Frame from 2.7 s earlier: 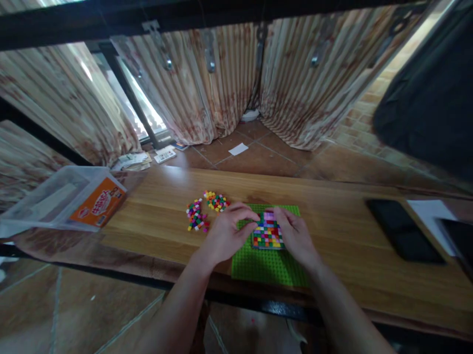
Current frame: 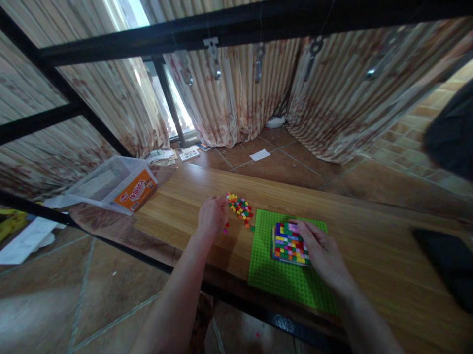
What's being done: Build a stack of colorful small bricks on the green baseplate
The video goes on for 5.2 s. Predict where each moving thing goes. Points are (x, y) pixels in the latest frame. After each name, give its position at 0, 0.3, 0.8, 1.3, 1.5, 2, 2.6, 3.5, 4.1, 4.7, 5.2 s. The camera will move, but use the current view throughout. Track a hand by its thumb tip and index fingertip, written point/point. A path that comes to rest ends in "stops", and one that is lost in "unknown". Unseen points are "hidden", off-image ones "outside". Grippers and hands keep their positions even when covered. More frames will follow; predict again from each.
left hand: (221, 208)/(228, 208) (225, 207)/(231, 206) (224, 207)/(230, 206) (225, 208)/(231, 207) (225, 208)/(230, 208) (226, 208)/(231, 205) (239, 204)/(241, 205) (301, 229)/(300, 229) (295, 228)/(302, 234) (295, 233)/(303, 237) (292, 232)/(301, 236)
right hand: (297, 223)/(286, 226) (296, 223)/(286, 225) (296, 223)/(286, 225) (295, 223)/(286, 224) (296, 223)/(285, 224) (313, 215)/(292, 222) (318, 216)/(302, 218) (304, 231)/(302, 231) (344, 223)/(334, 227) (306, 228)/(303, 229) (305, 230)/(303, 229)

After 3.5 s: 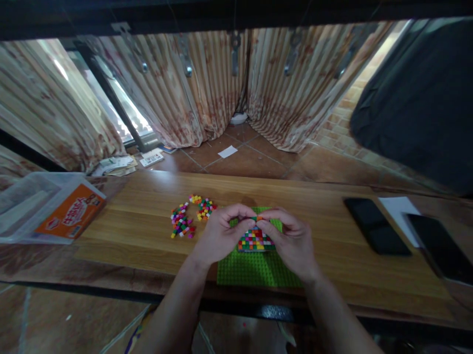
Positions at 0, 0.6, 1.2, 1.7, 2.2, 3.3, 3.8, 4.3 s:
left hand: (255, 221)/(256, 221) (252, 221)/(259, 224) (254, 225)/(262, 227) (252, 224)/(261, 227) (248, 226)/(257, 214) (256, 224)/(257, 212) (248, 225)/(255, 213) (214, 211)/(218, 206)
right hand: (257, 222)/(256, 223) (289, 207)/(284, 213) (261, 219)/(262, 220) (261, 220)/(262, 220) (259, 223)/(261, 220) (257, 219)/(261, 220) stops

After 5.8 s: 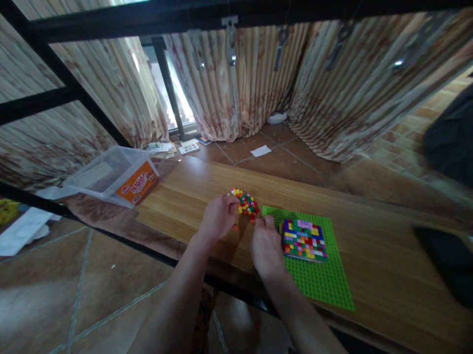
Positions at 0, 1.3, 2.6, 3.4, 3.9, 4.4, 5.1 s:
left hand: (232, 205)/(241, 205) (290, 225)/(300, 225) (293, 233)/(300, 232) (291, 231)/(298, 231) (290, 230)/(298, 232) (261, 213)/(269, 214) (253, 210)/(252, 209)
right hand: (265, 231)/(254, 226) (309, 231)/(302, 214) (305, 230)/(309, 205) (303, 223)/(306, 216) (301, 223)/(300, 219) (322, 216)/(313, 219) (317, 218)/(306, 221)

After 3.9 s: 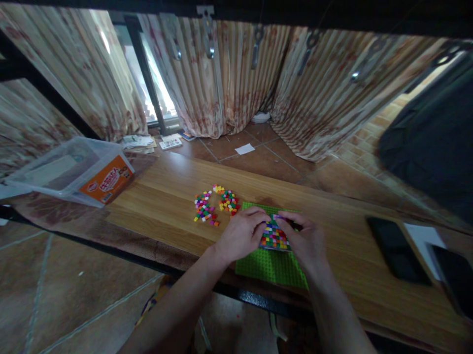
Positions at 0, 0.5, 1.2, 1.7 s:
left hand: (266, 225)/(274, 227) (241, 210)/(248, 211) (234, 207)/(233, 206) (228, 210)/(230, 209)
right hand: (277, 218)/(276, 215) (294, 212)/(287, 214) (290, 213)/(281, 216) (291, 212)/(281, 215)

